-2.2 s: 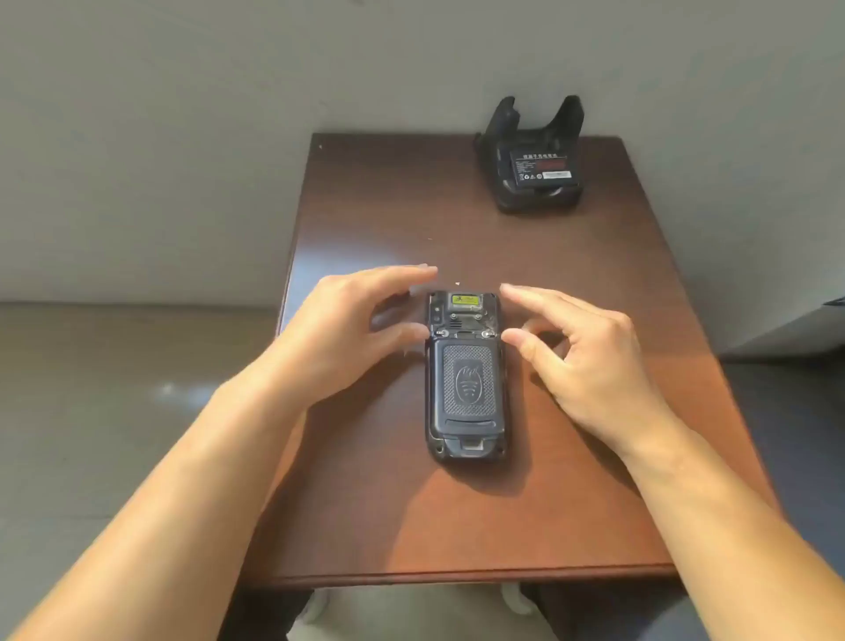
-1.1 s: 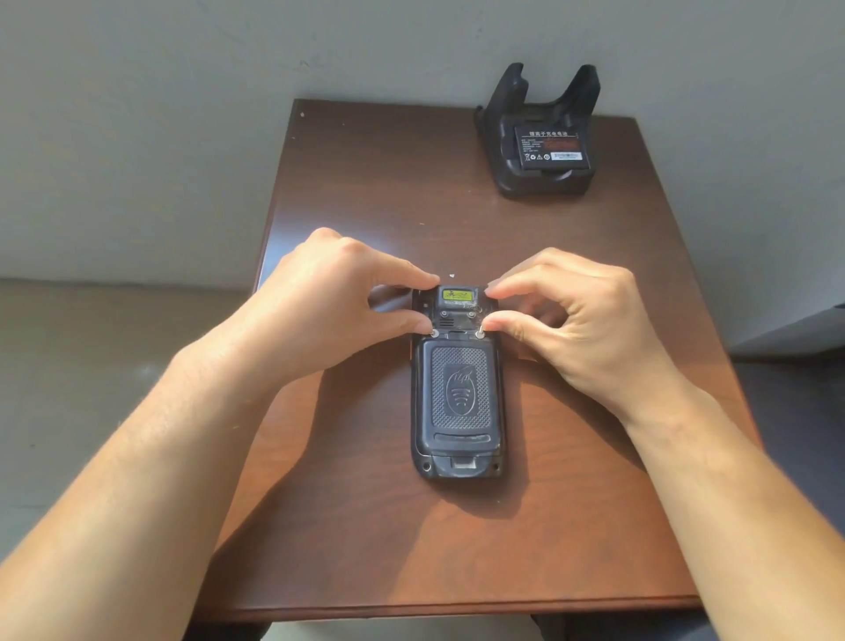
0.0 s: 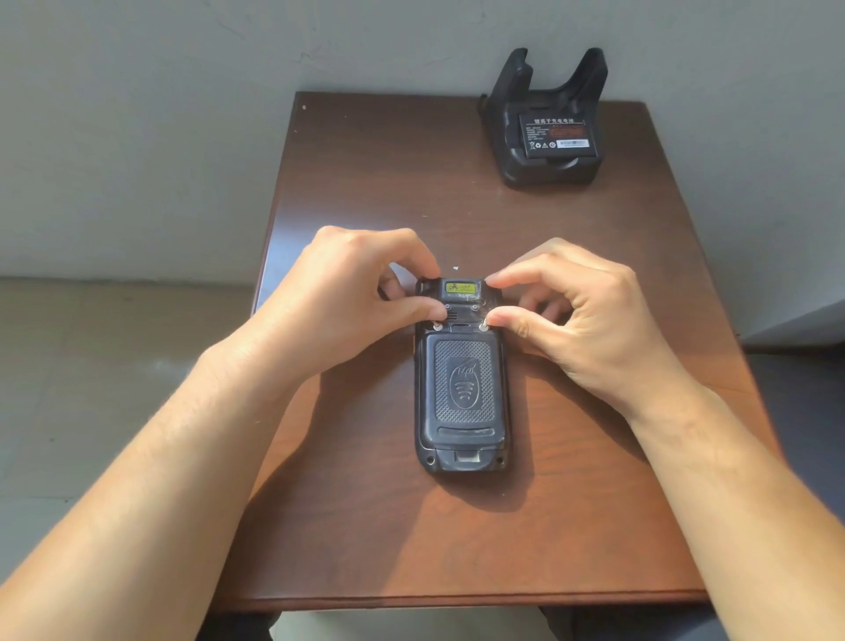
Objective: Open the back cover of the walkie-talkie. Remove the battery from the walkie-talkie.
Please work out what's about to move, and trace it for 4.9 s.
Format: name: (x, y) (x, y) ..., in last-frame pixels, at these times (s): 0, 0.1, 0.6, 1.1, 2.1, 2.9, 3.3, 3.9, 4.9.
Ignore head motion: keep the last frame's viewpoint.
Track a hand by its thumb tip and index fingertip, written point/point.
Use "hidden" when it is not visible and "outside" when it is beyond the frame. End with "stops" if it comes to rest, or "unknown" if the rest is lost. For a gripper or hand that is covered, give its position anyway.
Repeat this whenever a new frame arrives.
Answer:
black textured back cover: (463, 386) (463, 386) (463, 386) (455, 382) (463, 385) (462, 388) (462, 386) (461, 389) (574, 391)
left hand: (445, 310)/(432, 278) (443, 308)/(435, 276) (442, 303)/(452, 268) (442, 298)/(451, 276) (438, 311)/(449, 264) (432, 303)/(446, 266) (432, 305)/(447, 268) (434, 309)/(444, 270) (437, 314)/(449, 251)
right hand: (490, 313)/(496, 285) (490, 314)/(496, 285) (423, 495)/(445, 324) (388, 428)/(433, 320) (508, 307)/(499, 278) (465, 355)/(459, 324) (470, 348)/(465, 319) (437, 342)/(464, 318) (566, 345)/(574, 336)

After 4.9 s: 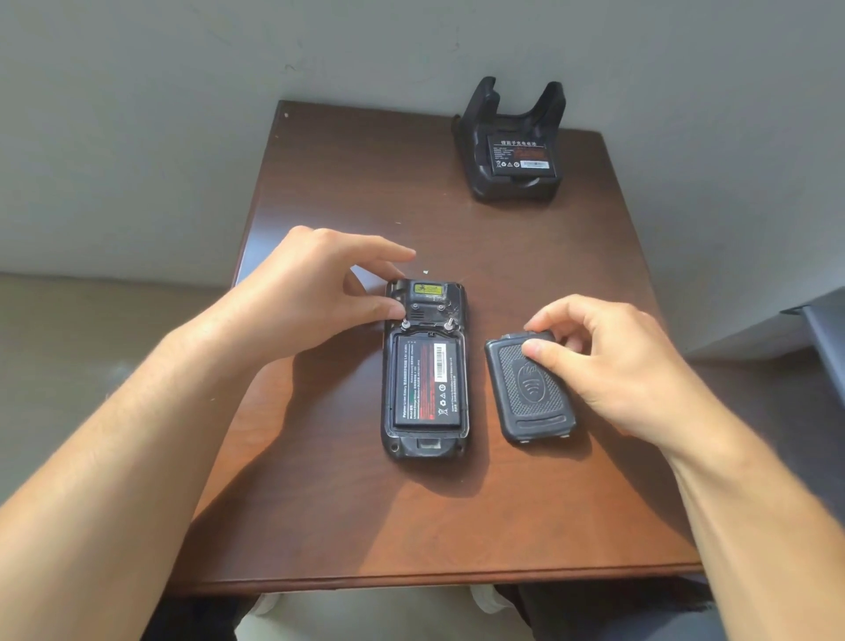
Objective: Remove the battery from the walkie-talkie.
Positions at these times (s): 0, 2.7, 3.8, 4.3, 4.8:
black textured back cover: (529, 387) hidden (483, 343) stops
black labeled battery: (426, 381) (425, 374) (552, 236) (527, 246) (534, 253)
left hand: (405, 312)/(418, 255) (404, 307)/(418, 273) stops
right hand: (522, 344)/(530, 336) (409, 419)/(368, 374) (538, 243)/(504, 226) (481, 262)/(526, 227) (488, 250)/(545, 234)

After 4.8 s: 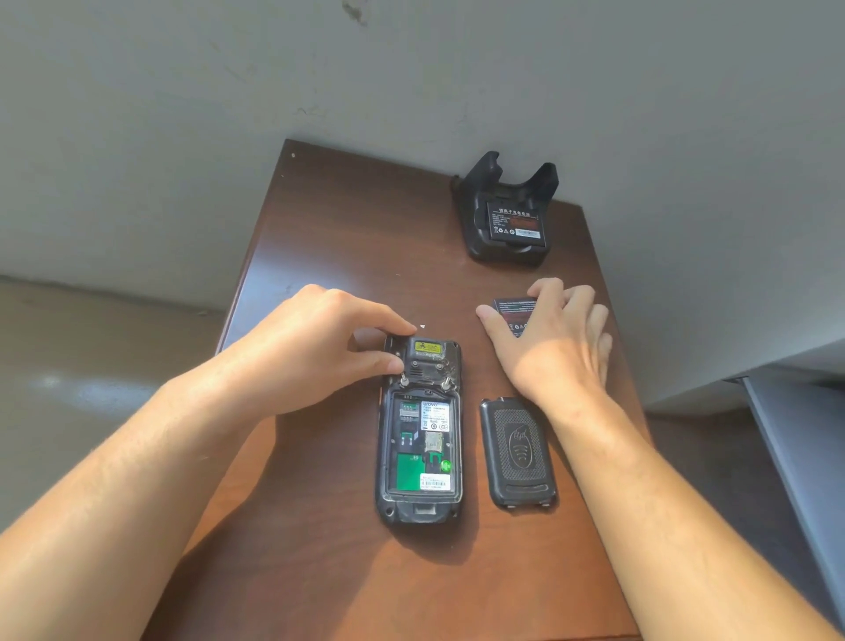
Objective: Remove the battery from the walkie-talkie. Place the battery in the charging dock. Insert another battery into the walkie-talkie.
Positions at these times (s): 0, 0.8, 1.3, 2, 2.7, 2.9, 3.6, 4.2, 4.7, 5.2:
black textured back cover: (518, 452) (518, 452) (518, 452) (518, 452) (518, 452) (518, 452) (518, 452) (518, 452) (518, 452) (575, 493)
black battery with large white lettering: (515, 225) (514, 206) (513, 195) (524, 210) (439, 460) (434, 454) (424, 446) (427, 450) (430, 457) (430, 457)
right hand: (483, 310)/(534, 298) (487, 214)/(517, 214) (514, 197)/(514, 215) (499, 221)/(513, 185) (436, 511)/(419, 415) (428, 504)/(417, 433) (420, 486)/(409, 415) (428, 472)/(415, 398) (520, 438)/(550, 353) (497, 454)/(536, 412)

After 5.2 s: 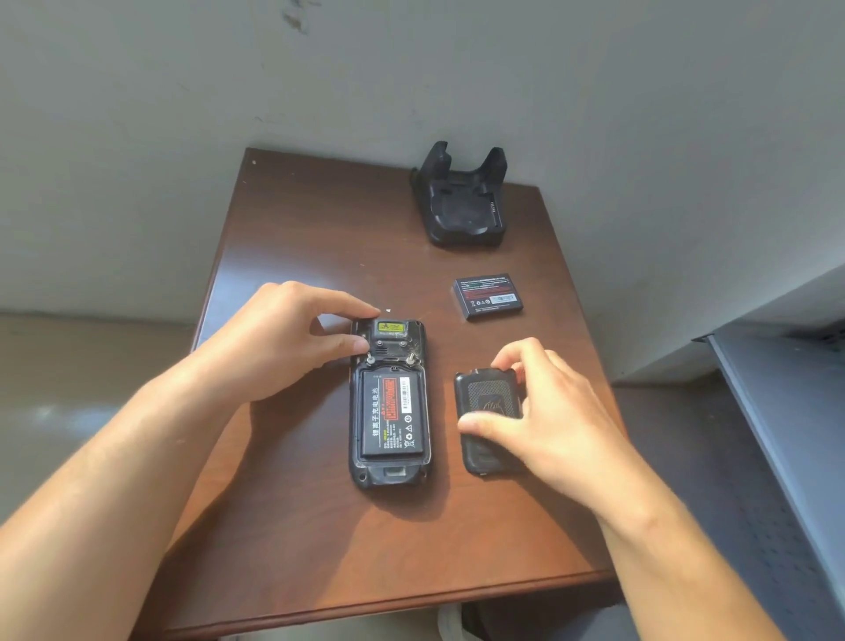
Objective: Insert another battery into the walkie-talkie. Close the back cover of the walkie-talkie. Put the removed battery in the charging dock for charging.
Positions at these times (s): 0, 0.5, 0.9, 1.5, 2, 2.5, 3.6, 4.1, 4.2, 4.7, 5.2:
black textured back cover: (490, 419) (390, 399) (379, 407) (382, 413) (381, 411) (387, 416) stops
black labeled battery: (487, 296) (487, 296) (487, 296) (487, 296) (487, 296) (487, 296) (487, 296) (487, 296) (486, 294) (471, 235) (474, 181)
left hand: (367, 340)/(379, 313) (367, 342)/(381, 313) (366, 339)/(382, 309) (366, 338)/(380, 310) (368, 339)/(382, 309) (349, 368)/(363, 359) (366, 382)/(362, 366) (369, 382)/(369, 307) (370, 379)/(370, 307) (370, 376)/(368, 313) (372, 371)/(370, 317)
right hand: (461, 419)/(496, 378) (418, 367)/(414, 340) (400, 373)/(395, 346) (399, 382)/(396, 349) (390, 400)/(397, 343) (388, 402)/(413, 354) (392, 396)/(420, 364) (475, 315)/(468, 275) (498, 297)/(472, 250) (477, 266)/(459, 228) (479, 211)/(460, 167)

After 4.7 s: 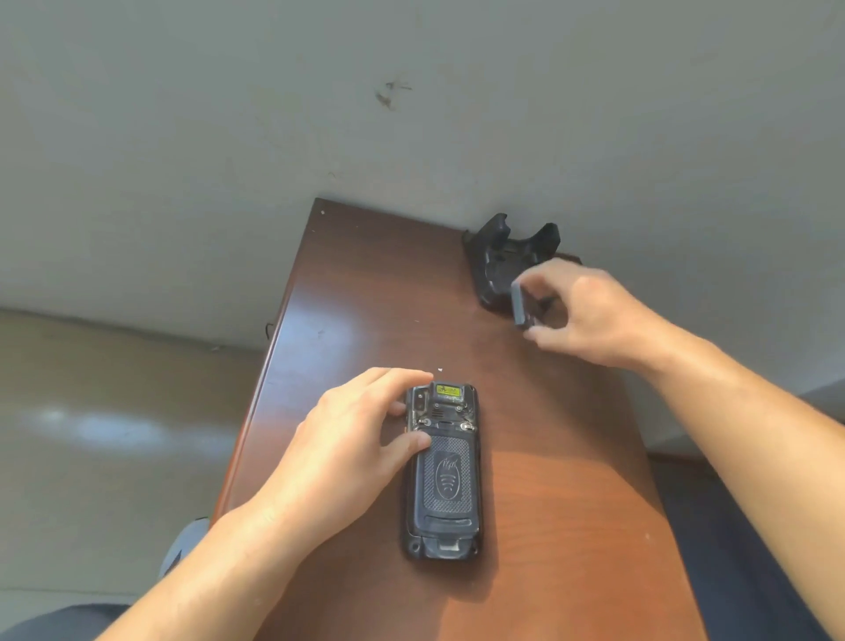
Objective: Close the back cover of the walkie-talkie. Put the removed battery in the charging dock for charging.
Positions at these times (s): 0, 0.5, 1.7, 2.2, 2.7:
black labeled battery: (526, 305) (530, 254) (523, 270) (535, 273) (534, 274)
right hand: (530, 336)/(516, 298) (533, 282)/(519, 241) (519, 293)/(507, 237) (536, 294)/(522, 256) (536, 298)/(519, 262)

